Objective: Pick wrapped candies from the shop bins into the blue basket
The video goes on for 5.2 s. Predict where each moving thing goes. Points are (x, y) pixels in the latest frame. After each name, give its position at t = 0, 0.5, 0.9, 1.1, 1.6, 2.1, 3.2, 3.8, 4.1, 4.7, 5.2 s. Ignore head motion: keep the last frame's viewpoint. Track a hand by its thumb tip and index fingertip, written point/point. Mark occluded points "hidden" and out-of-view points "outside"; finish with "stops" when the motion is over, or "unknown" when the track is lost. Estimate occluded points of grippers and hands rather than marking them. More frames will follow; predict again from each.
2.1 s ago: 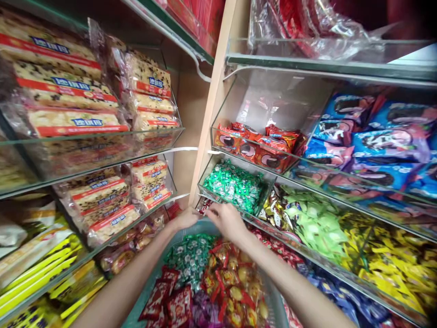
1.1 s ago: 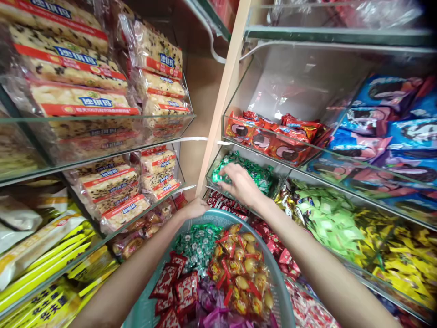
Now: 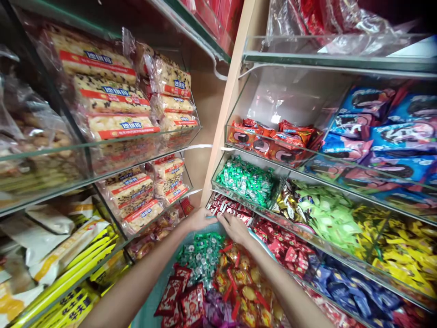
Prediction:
blue plastic basket: (208, 284) (226, 305) outside outside outside (243, 306) (223, 274) (226, 272) (224, 281) (228, 273) (231, 268)
green wrapped candy: hidden hidden hidden hidden hidden hidden hidden (245, 185) (228, 213) hidden hidden
left hand: (220, 219)/(212, 226) (201, 207)/(204, 191) (194, 212)/(196, 195) (193, 209)/(197, 195) (195, 207)/(195, 194) (220, 217)/(216, 212) (220, 213)/(214, 218) (226, 210)/(219, 214) (225, 208)/(220, 214) (227, 207)/(220, 216) (225, 206)/(218, 217)
right hand: (218, 216)/(221, 223) (230, 231)/(231, 234) (245, 251)/(244, 254) (251, 251)/(249, 254) (246, 254)/(244, 257) (238, 235)/(237, 237) (243, 180)/(244, 181) (248, 181)/(248, 183) (234, 212)/(231, 213) (220, 228)/(220, 226) (239, 182)/(244, 183)

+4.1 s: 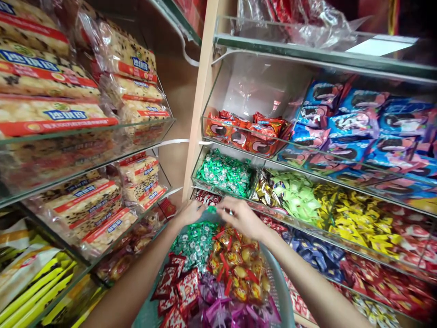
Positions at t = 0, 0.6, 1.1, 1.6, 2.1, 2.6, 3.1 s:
blue plastic basket: (213, 276) (216, 267) (218, 262) (218, 266) (216, 271) (219, 262) (219, 263)
green wrapped candy: hidden hidden hidden (222, 174) (205, 222) hidden hidden
right hand: (218, 207)/(214, 209) (204, 224)/(204, 222) (220, 176)/(224, 177) (221, 174)/(225, 175) (207, 228)/(209, 225) (216, 197)/(218, 198) (231, 177)/(234, 177)

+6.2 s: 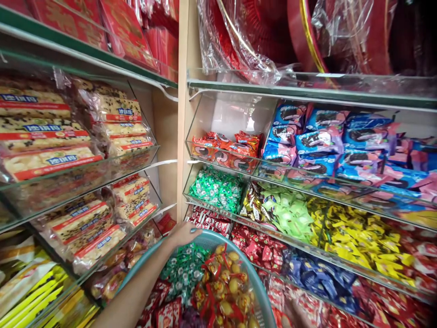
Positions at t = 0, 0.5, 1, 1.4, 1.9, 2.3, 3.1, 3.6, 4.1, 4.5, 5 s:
blue plastic basket: (195, 287) (192, 279) (192, 291) (193, 301) (192, 290) (193, 285) (194, 295) (196, 298) (195, 289) (193, 283) (193, 283)
green wrapped candy: hidden hidden (213, 193) (199, 237) hidden hidden hidden hidden hidden hidden hidden
green wrapped candy: hidden hidden hidden hidden hidden hidden (218, 188) (190, 249) hidden hidden hidden
left hand: (203, 230)/(196, 234) (201, 226)/(195, 228) (200, 225)/(194, 229) (200, 224)/(195, 227) (200, 224)/(195, 226) (199, 224)/(194, 227) (202, 224)/(197, 227) (200, 216)/(195, 229) unknown

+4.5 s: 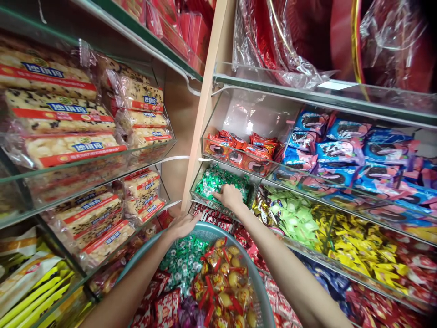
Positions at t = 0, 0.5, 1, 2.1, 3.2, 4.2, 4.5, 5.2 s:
blue plastic basket: (197, 282) (197, 283) (198, 300) (195, 281) (197, 291) (195, 274) hidden hidden
green wrapped candy: hidden (222, 190) (202, 244) hidden hidden hidden hidden hidden
green wrapped candy: hidden hidden hidden hidden hidden hidden (229, 187) (193, 245)
right hand: (215, 192)/(222, 194) (223, 190)/(224, 195) (202, 243)/(208, 249) (213, 197)/(209, 190) (198, 259)/(197, 253) (228, 193)/(229, 192) (230, 189)/(229, 192) (197, 248)/(194, 247)

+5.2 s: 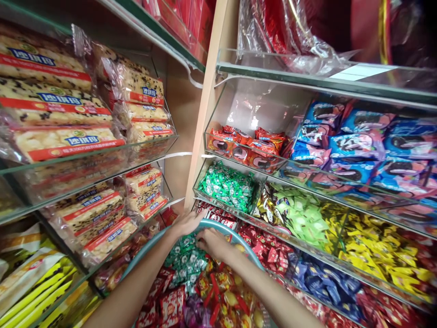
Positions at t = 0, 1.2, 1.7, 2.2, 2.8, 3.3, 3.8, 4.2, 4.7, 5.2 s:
blue plastic basket: hidden (202, 276) (200, 284) (196, 273) (201, 267) (200, 270) (201, 293) (203, 300) (206, 299) (203, 281)
green wrapped candy: hidden (235, 181) (204, 244) hidden hidden hidden hidden hidden hidden hidden
green wrapped candy: hidden hidden hidden hidden hidden hidden (213, 224) (209, 247) hidden hidden
right hand: (200, 245)/(197, 244) (238, 184)/(237, 188) (206, 244)/(206, 250) (206, 236)/(203, 239) (235, 186)/(235, 179) (238, 184)/(234, 178) (215, 224)/(216, 226) (211, 246)/(209, 247) (213, 258)/(204, 241) (216, 251)/(211, 234)

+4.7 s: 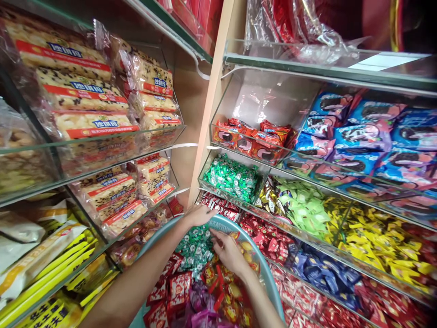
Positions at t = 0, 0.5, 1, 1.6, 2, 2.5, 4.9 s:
blue plastic basket: (208, 279) (206, 263) (204, 251) (204, 257) (204, 274) stops
green wrapped candy: hidden hidden hidden (235, 182) (223, 201) (206, 226) hidden
left hand: (218, 211)/(210, 217) (218, 207)/(210, 215) (217, 205)/(210, 215) (216, 207)/(209, 216) (215, 203)/(208, 216) stops
right hand: (215, 243)/(207, 228) (218, 236)/(213, 222) (239, 189)/(236, 185) (240, 190)/(235, 183) (225, 205)/(224, 203) (205, 229)/(202, 224) (212, 238)/(208, 232)

